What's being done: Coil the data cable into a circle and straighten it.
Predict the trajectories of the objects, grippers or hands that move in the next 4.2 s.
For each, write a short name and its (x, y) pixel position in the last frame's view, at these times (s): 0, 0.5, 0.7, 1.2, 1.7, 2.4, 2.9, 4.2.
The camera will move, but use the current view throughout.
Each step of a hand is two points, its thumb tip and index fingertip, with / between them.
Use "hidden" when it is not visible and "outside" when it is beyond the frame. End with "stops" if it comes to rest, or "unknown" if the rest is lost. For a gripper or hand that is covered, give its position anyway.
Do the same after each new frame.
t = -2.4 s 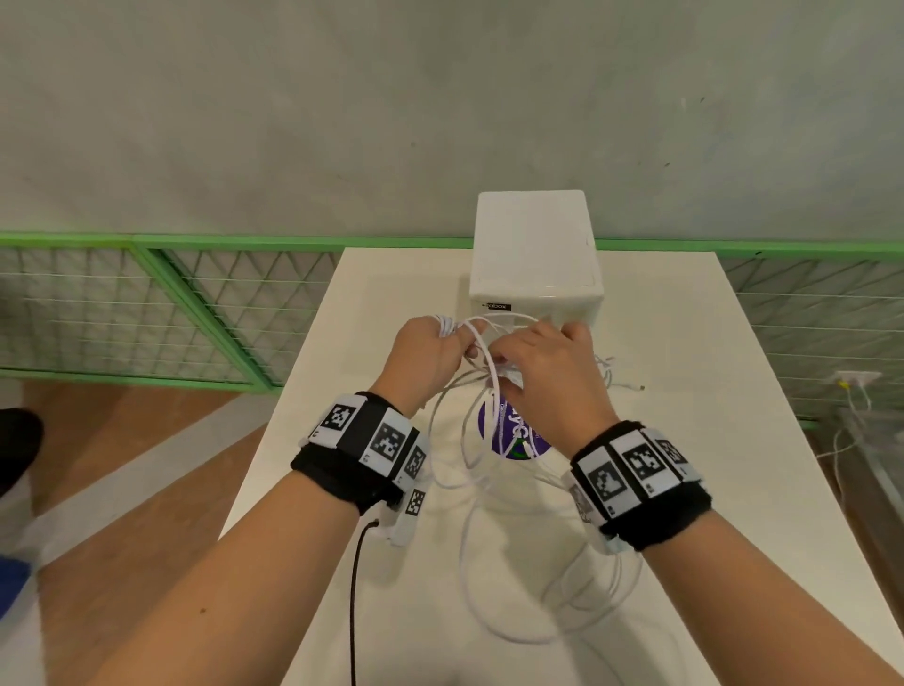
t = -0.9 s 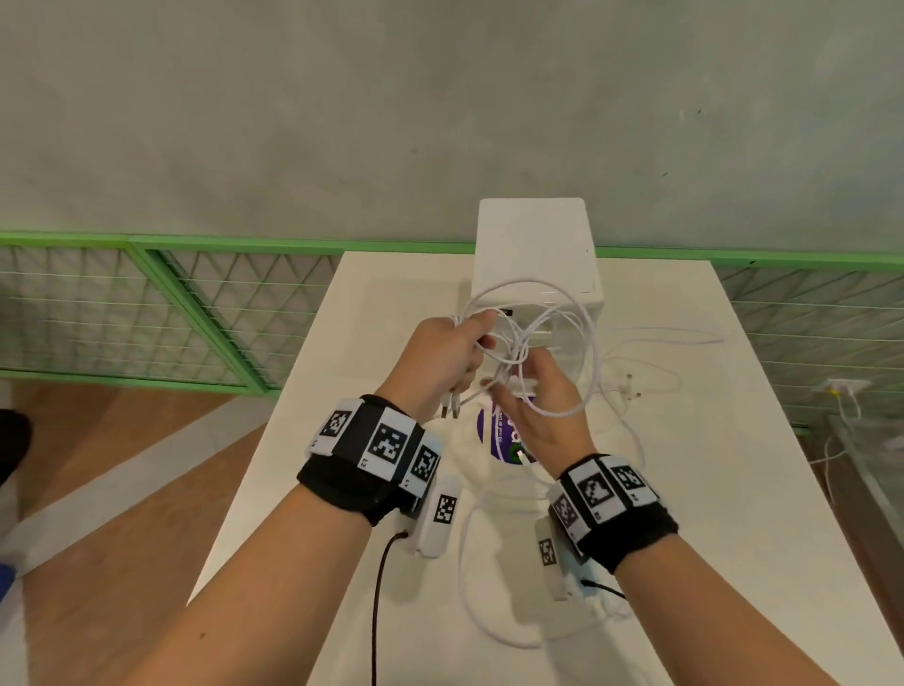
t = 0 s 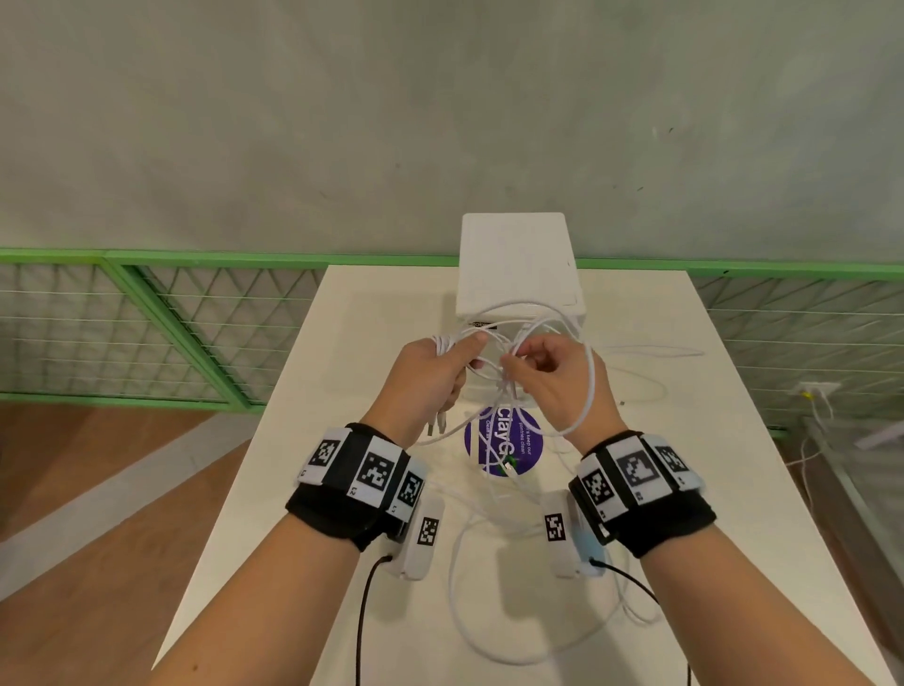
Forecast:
bunch of white data cables: (500, 371) (490, 354) (505, 362) (491, 390) (468, 384) (479, 379) (471, 384) (462, 409)
left hand: (482, 332)/(479, 367) (511, 365)/(484, 386) (516, 377)/(478, 396) (452, 406)/(421, 425) (428, 386)/(404, 401) (487, 382)/(466, 392) (442, 380)/(400, 397) (453, 411)/(433, 424)
right hand: (503, 356)/(510, 362) (514, 337)/(518, 347) (546, 331)/(547, 338) (687, 292)/(681, 299) (610, 375)/(625, 401) (482, 362)/(502, 381) (596, 353)/(610, 365) (487, 396)/(489, 384)

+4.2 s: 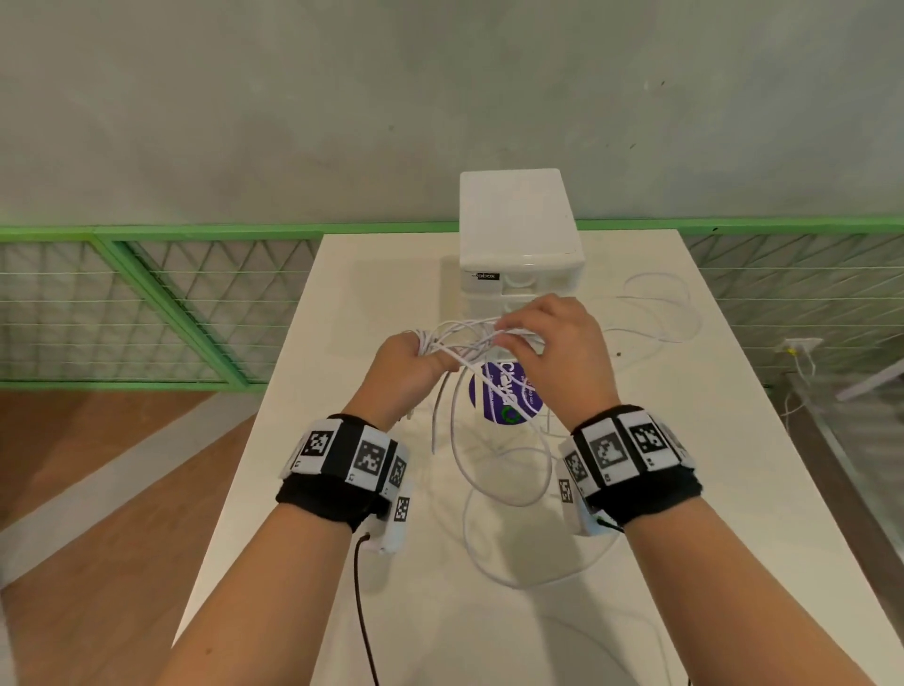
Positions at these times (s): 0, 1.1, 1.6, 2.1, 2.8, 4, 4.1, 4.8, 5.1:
bunch of white data cables: (472, 348) (448, 368) (444, 342) (423, 355) (449, 345) (483, 335) (483, 335) (481, 343) (477, 339)
left hand: (463, 351)/(445, 362) (455, 362)/(426, 385) (419, 334)/(384, 362) (396, 333)/(381, 360) (420, 318)/(385, 346) (423, 296)/(419, 330) (432, 294)/(427, 330) (484, 324)/(453, 347) (471, 330)/(435, 347)
right hand: (496, 334)/(497, 324) (466, 368)/(469, 354) (562, 324)/(550, 319) (561, 350)/(568, 354) (544, 357)/(543, 349) (597, 343)/(597, 299) (592, 327)/(593, 277) (486, 338)/(485, 339) (498, 306)/(494, 312)

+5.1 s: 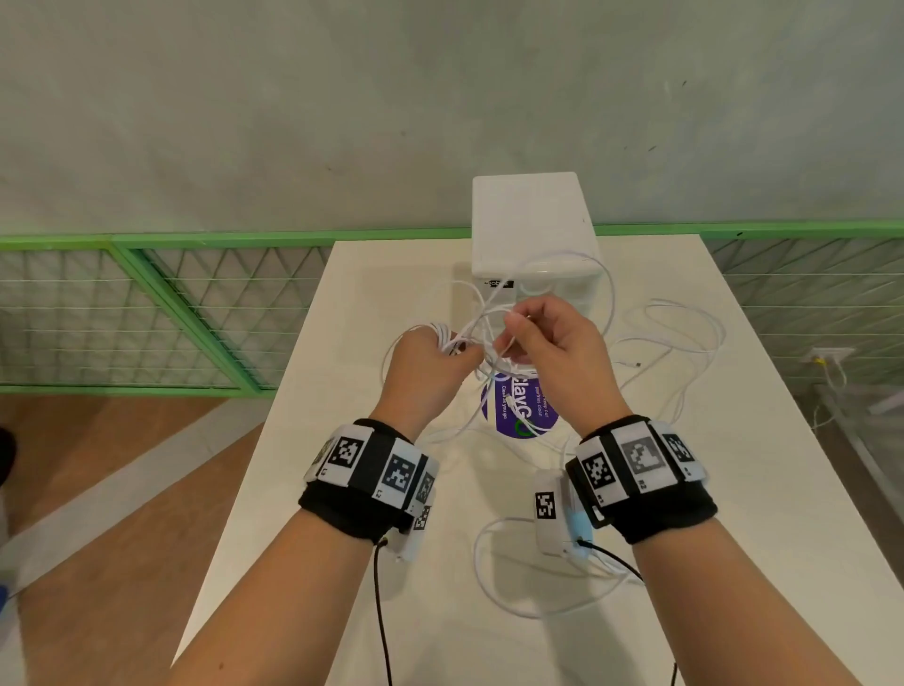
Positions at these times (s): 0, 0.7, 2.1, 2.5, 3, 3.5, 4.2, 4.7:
bunch of white data cables: (490, 351) (492, 363) (524, 322) (533, 319) (552, 326) (547, 325) (541, 320) (533, 309)
left hand: (484, 341)/(446, 359) (458, 349)/(450, 371) (500, 266)/(457, 312) (475, 244)/(449, 303) (487, 254)/(466, 310) (487, 253)/(439, 296) (586, 332)/(523, 367) (552, 314)/(512, 330)
right hand: (513, 316)/(508, 322) (521, 418)/(534, 426) (539, 342)/(531, 310) (606, 373)/(615, 344) (569, 333)/(559, 322) (566, 347)/(558, 355) (561, 380)/(525, 339) (541, 363)/(533, 362)

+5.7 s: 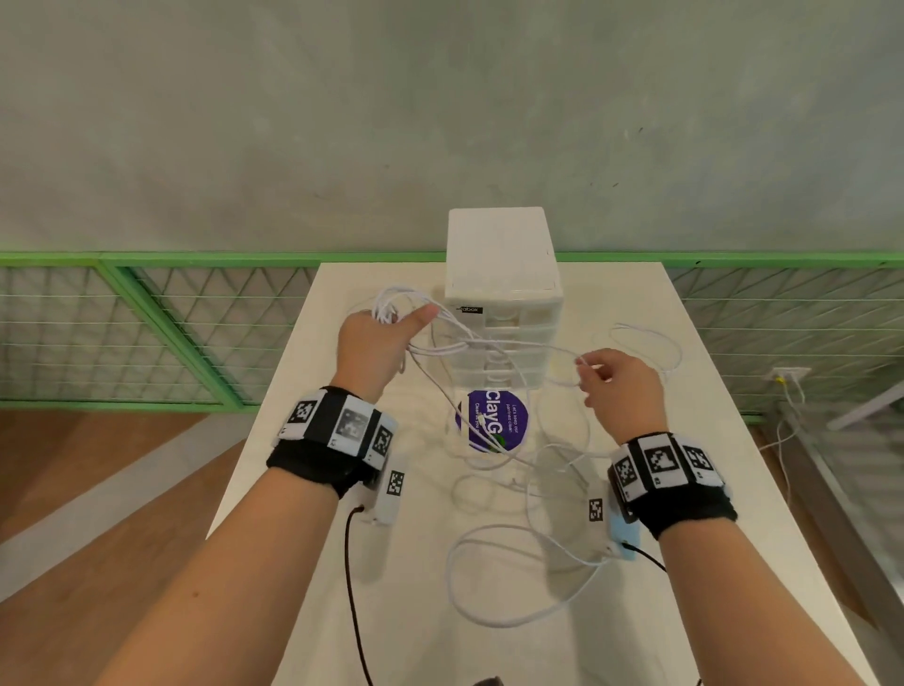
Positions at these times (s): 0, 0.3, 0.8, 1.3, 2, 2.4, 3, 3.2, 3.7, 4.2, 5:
bunch of white data cables: (463, 347) (464, 352) (463, 351) (452, 370) (482, 358) (473, 375) (449, 339) (481, 336) (458, 394) (456, 373) (449, 376)
left hand: (433, 305)/(390, 334) (457, 312)/(412, 342) (463, 314)/(433, 346) (439, 335)/(412, 365) (489, 325)/(459, 354) (454, 349)/(420, 380) (430, 290)/(395, 326) (485, 300)/(453, 332) (437, 367)/(405, 394) (442, 339)/(409, 372) (422, 338)/(396, 368)
right hand: (579, 363)/(574, 363) (556, 383)/(568, 316) (454, 382)/(481, 342) (514, 316)/(504, 332) (485, 369)/(495, 370) (576, 292)/(569, 291) (611, 351)/(615, 319) (487, 342)/(497, 340) (548, 246)/(526, 257) (562, 307)/(554, 265) (569, 251)/(555, 249)

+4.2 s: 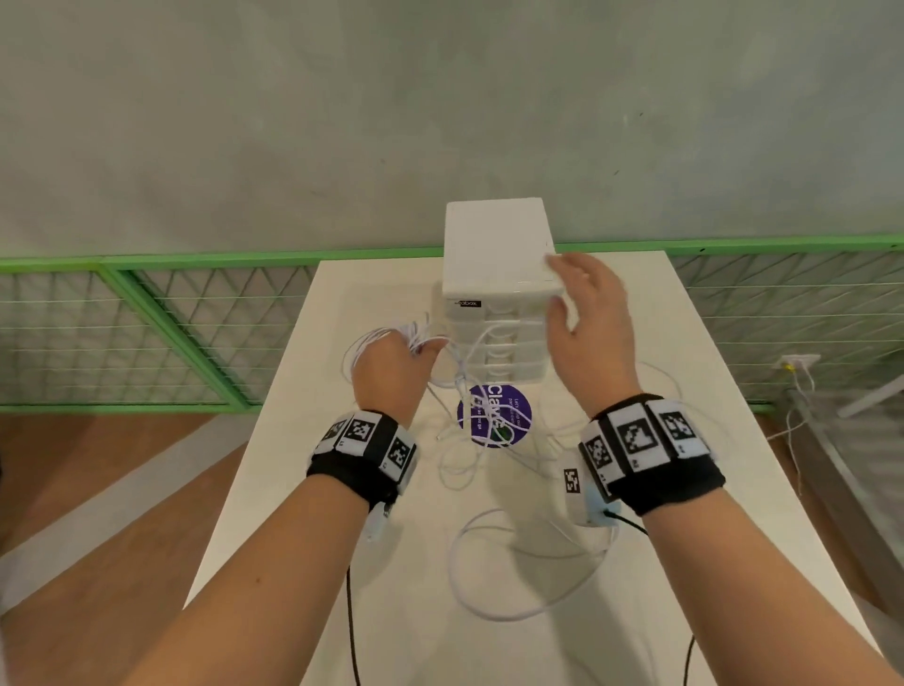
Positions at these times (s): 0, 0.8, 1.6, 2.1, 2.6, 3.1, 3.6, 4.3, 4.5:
bunch of white data cables: (455, 368) (447, 370) (470, 341) (427, 376) (480, 363) (444, 356) (423, 361) (474, 341) (455, 332)
left hand: (440, 334)/(407, 367) (420, 333)/(394, 364) (464, 306)/(427, 336) (401, 331)/(374, 364) (479, 328)/(449, 359) (399, 335)/(376, 372) (375, 327)/(359, 361) (466, 296)/(440, 331) (418, 309)/(398, 347)
right hand: (560, 298)/(551, 255) (565, 240)/(551, 238) (489, 303)/(494, 321) (607, 302)/(598, 311) (484, 378)/(488, 373) (540, 288)/(526, 288) (601, 264)/(577, 261) (487, 343)/(494, 354) (504, 275)/(499, 284)

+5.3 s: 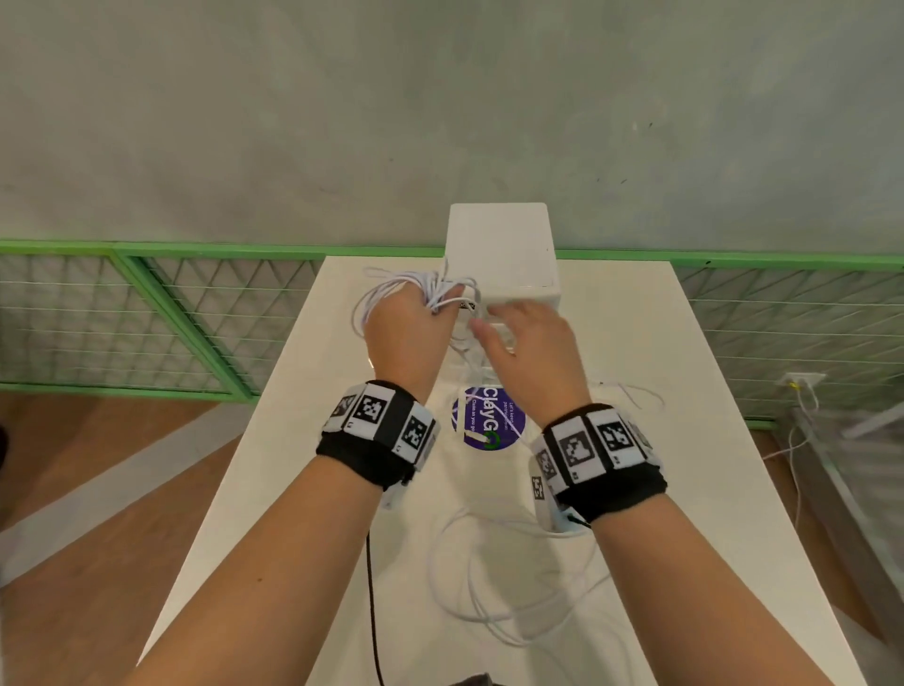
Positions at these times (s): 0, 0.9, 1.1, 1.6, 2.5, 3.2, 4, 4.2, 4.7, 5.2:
bunch of white data cables: (460, 314) (436, 355) (455, 348) (448, 362) (495, 369) (497, 343) (496, 334) (488, 336) (490, 329) (451, 335)
left hand: (461, 282)/(432, 321) (414, 327)/(391, 358) (444, 318)/(416, 351) (436, 322)/(412, 359) (464, 354)/(431, 380) (480, 291)/(476, 327) (479, 354)/(466, 364) (497, 367)/(483, 377) (455, 284)/(473, 315) (365, 278)/(391, 302)
right hand: (484, 318)/(487, 310) (594, 341)/(614, 290) (477, 360)/(478, 329) (503, 372)/(531, 325) (586, 365)/(580, 361) (503, 379)/(518, 309) (501, 334)/(495, 318) (504, 331)/(496, 319) (517, 340)/(514, 321) (558, 366)/(555, 361)

